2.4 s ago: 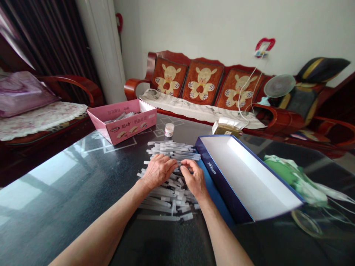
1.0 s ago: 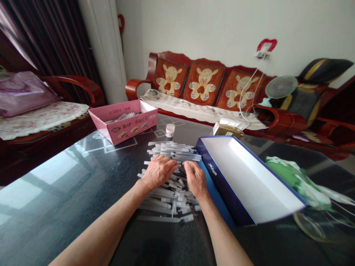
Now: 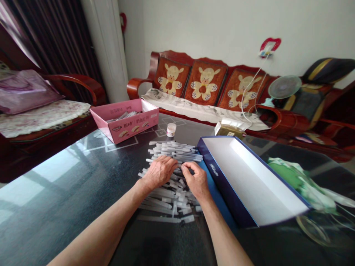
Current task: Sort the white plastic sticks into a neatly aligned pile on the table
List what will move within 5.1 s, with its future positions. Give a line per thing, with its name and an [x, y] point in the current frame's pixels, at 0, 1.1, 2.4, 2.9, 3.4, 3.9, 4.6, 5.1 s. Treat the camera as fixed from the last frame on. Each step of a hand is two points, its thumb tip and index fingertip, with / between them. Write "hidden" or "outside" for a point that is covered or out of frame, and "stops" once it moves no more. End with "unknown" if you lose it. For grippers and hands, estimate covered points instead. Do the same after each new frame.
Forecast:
white plastic stick: [169, 163] [151, 155] [168, 155] [176, 165] [180, 170] [175, 162] hidden hidden
left hand: [177, 166]/[177, 165] [167, 156]/[170, 149] [172, 157]/[175, 153] [181, 168]/[179, 170] [186, 167]/[182, 176] [170, 162]/[172, 163] [176, 173]/[177, 168] [177, 174]/[175, 177]
right hand: [184, 166]/[182, 168] [188, 168]/[185, 167] [189, 163]/[185, 162] [191, 159]/[188, 160] [208, 156]/[202, 155] [187, 166]/[182, 165] [181, 172]/[179, 181] [181, 173]/[178, 181]

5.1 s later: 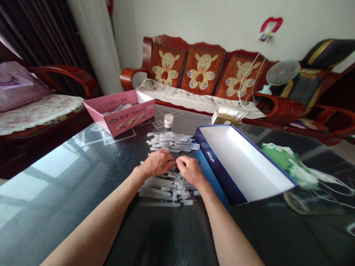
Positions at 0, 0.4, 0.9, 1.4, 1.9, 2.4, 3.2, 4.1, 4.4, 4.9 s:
pile of white plastic sticks: [168, 184] [168, 184] [168, 184] [168, 184] [168, 184] [166, 190] [163, 197] [166, 194] stops
left hand: [175, 162]/[173, 165] [175, 163]/[172, 165] [175, 163]/[173, 164] [169, 131]/[168, 130] [176, 136]/[174, 137] [177, 145]/[176, 146] [174, 145]/[173, 142] [166, 163]/[171, 155] [167, 162]/[170, 156] [162, 150]/[164, 146]
right hand: [179, 161]/[176, 168] [179, 161]/[177, 168] [180, 160]/[178, 167] [178, 161]/[175, 162] [174, 163]/[171, 160] [174, 173]/[170, 169] [175, 170]/[172, 176] [184, 168]/[181, 167] [185, 169]/[181, 167] [191, 160]/[188, 157]

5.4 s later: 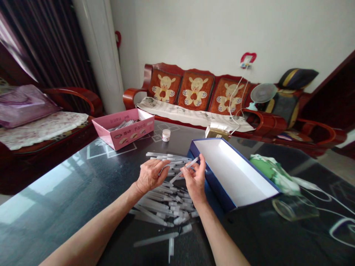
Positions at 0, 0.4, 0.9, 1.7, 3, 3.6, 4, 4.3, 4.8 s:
white plastic stick: [184, 171] [167, 167] [165, 170] [164, 172] [162, 171] stops
left hand: [168, 169]/[170, 164] [167, 168]/[171, 164] [173, 173]/[175, 170] [173, 173]/[171, 174] [173, 172]/[170, 172] stops
right hand: [184, 168]/[199, 155] [185, 167]/[184, 165] [179, 168]/[178, 176] [178, 169]/[175, 170] [179, 171]/[178, 168] [179, 170]/[177, 174] [179, 170]/[176, 173] [178, 170]/[177, 167] [178, 173]/[176, 172]

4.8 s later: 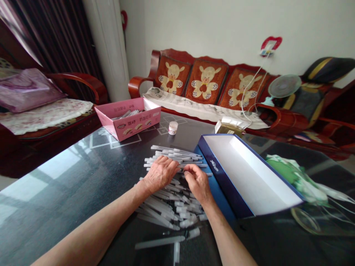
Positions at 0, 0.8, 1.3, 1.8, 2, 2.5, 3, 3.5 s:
white plastic stick: [167, 166] [159, 161] [157, 155] [165, 147] [170, 153] [175, 161] [169, 162] [177, 166]
left hand: [179, 169]/[176, 167] [176, 165]/[173, 165] [168, 159]/[175, 154] [166, 147]/[164, 145] [168, 150]/[165, 149] [185, 167]/[185, 163] [176, 164]/[178, 161] [179, 167]/[178, 171]
right hand: [186, 171]/[184, 170] [196, 164]/[195, 160] [194, 167]/[191, 164] [193, 166]/[189, 160] [190, 165]/[188, 160] [191, 164]/[188, 163] [187, 160]/[184, 168] [188, 164]/[185, 166]

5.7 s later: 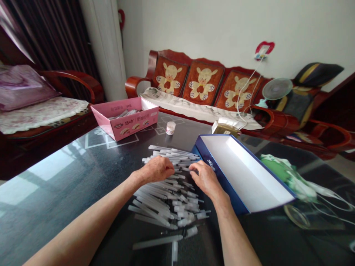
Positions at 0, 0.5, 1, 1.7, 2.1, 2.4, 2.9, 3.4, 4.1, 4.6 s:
white plastic stick: [182, 169] [185, 169] [166, 159] [165, 165] [165, 164] [165, 165] [165, 165] [165, 165] [165, 164] [157, 155]
left hand: [172, 169]/[172, 174] [188, 175]/[188, 154] [175, 160]/[177, 154] [177, 166]/[174, 164] [177, 166]/[174, 165] [177, 166]/[174, 165] [177, 166]/[174, 165] [177, 166]/[174, 165] [177, 166]/[174, 165] [168, 154]/[173, 148]
right hand: [193, 172]/[189, 170] [187, 160]/[197, 143] [186, 158]/[181, 159] [181, 165]/[181, 161] [182, 164]/[179, 163] [184, 162]/[181, 164] [183, 163]/[181, 164] [183, 163]/[180, 166] [182, 162]/[179, 163] [189, 159]/[184, 160]

